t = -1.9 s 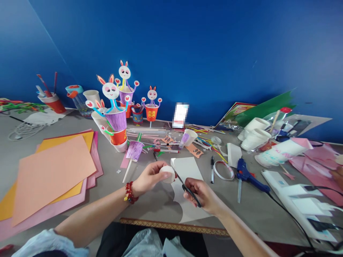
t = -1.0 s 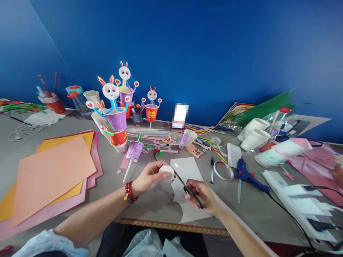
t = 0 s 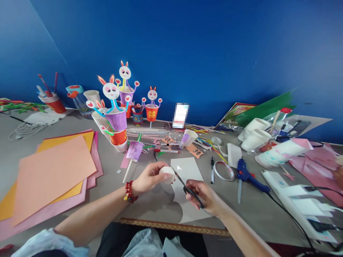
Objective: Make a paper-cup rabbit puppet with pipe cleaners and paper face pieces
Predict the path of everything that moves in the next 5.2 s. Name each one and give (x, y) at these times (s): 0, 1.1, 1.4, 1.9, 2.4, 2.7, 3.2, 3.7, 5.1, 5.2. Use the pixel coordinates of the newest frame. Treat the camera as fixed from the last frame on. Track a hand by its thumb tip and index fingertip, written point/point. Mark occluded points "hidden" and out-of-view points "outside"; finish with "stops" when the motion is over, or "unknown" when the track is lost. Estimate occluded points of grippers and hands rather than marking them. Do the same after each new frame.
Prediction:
black-handled scissors: (186, 188) (185, 189) (185, 190) (185, 190) (189, 184) (195, 176) (196, 175) (196, 175) (202, 174) (203, 174)
white paper circle: (167, 174) (167, 179) (167, 180) (167, 180) (167, 179) (166, 169) (172, 180) (177, 179) (171, 167) (171, 166)
left hand: (172, 175)/(171, 176) (172, 180)/(171, 180) (173, 182)/(172, 181) (173, 182)/(172, 182) (172, 180)/(170, 180) (170, 169)/(168, 169) (174, 180)/(173, 183) (177, 179)/(182, 178) (174, 167)/(177, 166) (175, 167)/(176, 166)
right hand: (184, 194)/(191, 195) (184, 197)/(189, 197) (183, 198)/(189, 198) (181, 200)/(190, 197) (183, 190)/(193, 191) (190, 181)/(195, 182) (190, 176)/(193, 180) (192, 177)/(194, 181) (199, 178)/(201, 169) (200, 179)/(203, 170)

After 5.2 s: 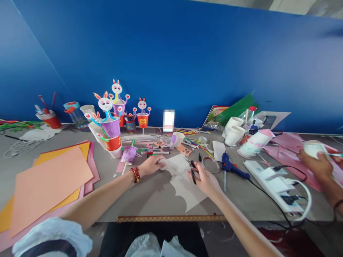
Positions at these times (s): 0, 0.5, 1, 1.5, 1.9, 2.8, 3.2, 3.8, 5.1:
black-handled scissors: (191, 168) (186, 169) stops
white paper circle: (162, 164) (158, 166) (154, 171) (154, 170) (156, 172) (155, 175) (155, 175) (156, 171) (156, 171)
white paper sheet with scalloped cut edge: (186, 180) (190, 178) (193, 178) stops
left hand: (166, 165)/(167, 165) (160, 167)/(161, 161) (155, 170)/(155, 167) (155, 167)/(152, 167) (154, 170)/(153, 169) (155, 177)/(157, 172) (153, 177)/(159, 171) (152, 169)/(157, 168) unknown
right hand: (189, 173)/(191, 165) (184, 172)/(190, 171) (181, 174)/(188, 172) (175, 170)/(178, 169) (160, 169)/(162, 173) (161, 171)/(160, 170) (162, 171)/(160, 170) (162, 166)/(162, 168) (164, 164)/(165, 168)

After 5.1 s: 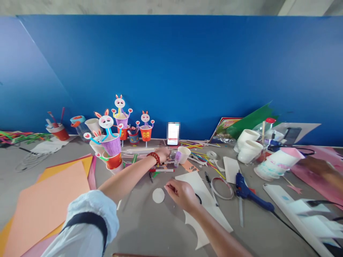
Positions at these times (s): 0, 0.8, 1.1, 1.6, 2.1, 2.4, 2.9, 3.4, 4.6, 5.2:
black-handled scissors: (197, 198) (197, 198) (197, 198) (197, 198) (197, 198) (197, 198) (197, 198) (197, 198) (184, 196) (186, 197)
peach paper scrap with cut-outs: hidden (163, 157) (166, 170) (166, 175) (165, 177) (161, 179) (158, 176) (158, 179) (158, 180) (156, 177)
right hand: (167, 186)/(168, 191) (172, 181)/(170, 178) (173, 180)/(173, 178) (176, 177)/(174, 183) (175, 178)/(176, 184) (168, 182)/(170, 188) (217, 178)/(217, 180) (216, 159)/(214, 158) (191, 200)/(195, 199) (191, 199)/(195, 199)

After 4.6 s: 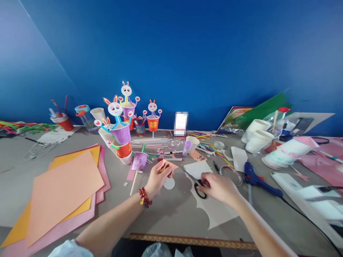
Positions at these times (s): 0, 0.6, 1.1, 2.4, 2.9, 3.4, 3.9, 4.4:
black-handled scissors: (196, 183) (199, 184) (187, 176) (191, 173) (194, 171) (200, 170) stops
peach paper scrap with cut-outs: (170, 168) (169, 165) (168, 163) (178, 176) (180, 174) (185, 170) stops
left hand: (174, 166)/(171, 171) (171, 163)/(169, 167) (170, 162)/(169, 167) (185, 177)/(182, 181) (178, 168)/(178, 172) (179, 167)/(179, 166) (181, 166)/(181, 166) (182, 167)/(179, 170)
right hand: (201, 186)/(205, 186) (202, 186)/(206, 186) (183, 182)/(189, 182) (183, 178)/(187, 175) (185, 175)/(190, 174) (190, 174)/(194, 171) stops

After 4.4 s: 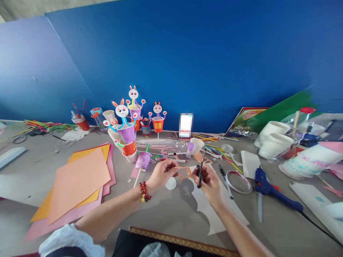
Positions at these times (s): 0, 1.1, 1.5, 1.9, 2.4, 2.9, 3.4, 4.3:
black-handled scissors: (200, 171) (197, 173) (196, 174) (198, 173) (198, 174) (202, 171) (192, 183) (192, 183)
peach paper scrap with cut-outs: (185, 171) (186, 169) (186, 171) (182, 171) (184, 170) (164, 143) (174, 141) (175, 142)
white paper cup with purple patch: (195, 147) (195, 147) (195, 147) (195, 147) (195, 147) (195, 147) (195, 147) (189, 141)
left hand: (182, 167)/(179, 171) (189, 176)/(186, 176) (188, 175)/(185, 177) (188, 178)/(187, 179) (185, 175)/(184, 179) (167, 147)/(167, 151) (176, 140)/(172, 142) (192, 139)/(194, 132)
right hand: (192, 176)/(196, 173) (188, 177)/(193, 175) (188, 177)/(193, 177) (188, 177)/(193, 176) (189, 176)/(192, 176) (193, 174)/(198, 172) (187, 185)/(192, 182) (188, 187)/(194, 184)

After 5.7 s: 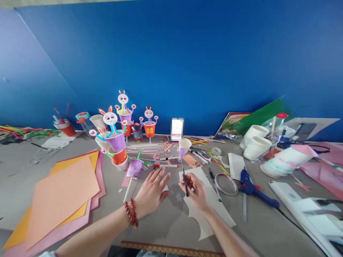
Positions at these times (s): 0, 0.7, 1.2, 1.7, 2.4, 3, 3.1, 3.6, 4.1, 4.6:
small pink paper piece: (126, 181) (126, 181) (124, 179) (174, 182) (175, 185) (175, 189) (175, 187) (173, 169) stops
left hand: (168, 191)/(171, 175) (123, 176)/(128, 173) (117, 182)/(116, 183) (166, 184)/(174, 185) (168, 183)/(171, 183) (174, 184)/(173, 185) (175, 183)/(174, 184) (173, 164)/(172, 166) stops
right hand: (178, 184)/(183, 183) (180, 181)/(183, 183) (179, 182)/(184, 182) (183, 186)/(184, 180) (179, 185)/(182, 180) (180, 186)/(185, 180) (180, 185)/(185, 180) (181, 184)/(182, 186) (179, 184)/(182, 190) (179, 184)/(183, 189)

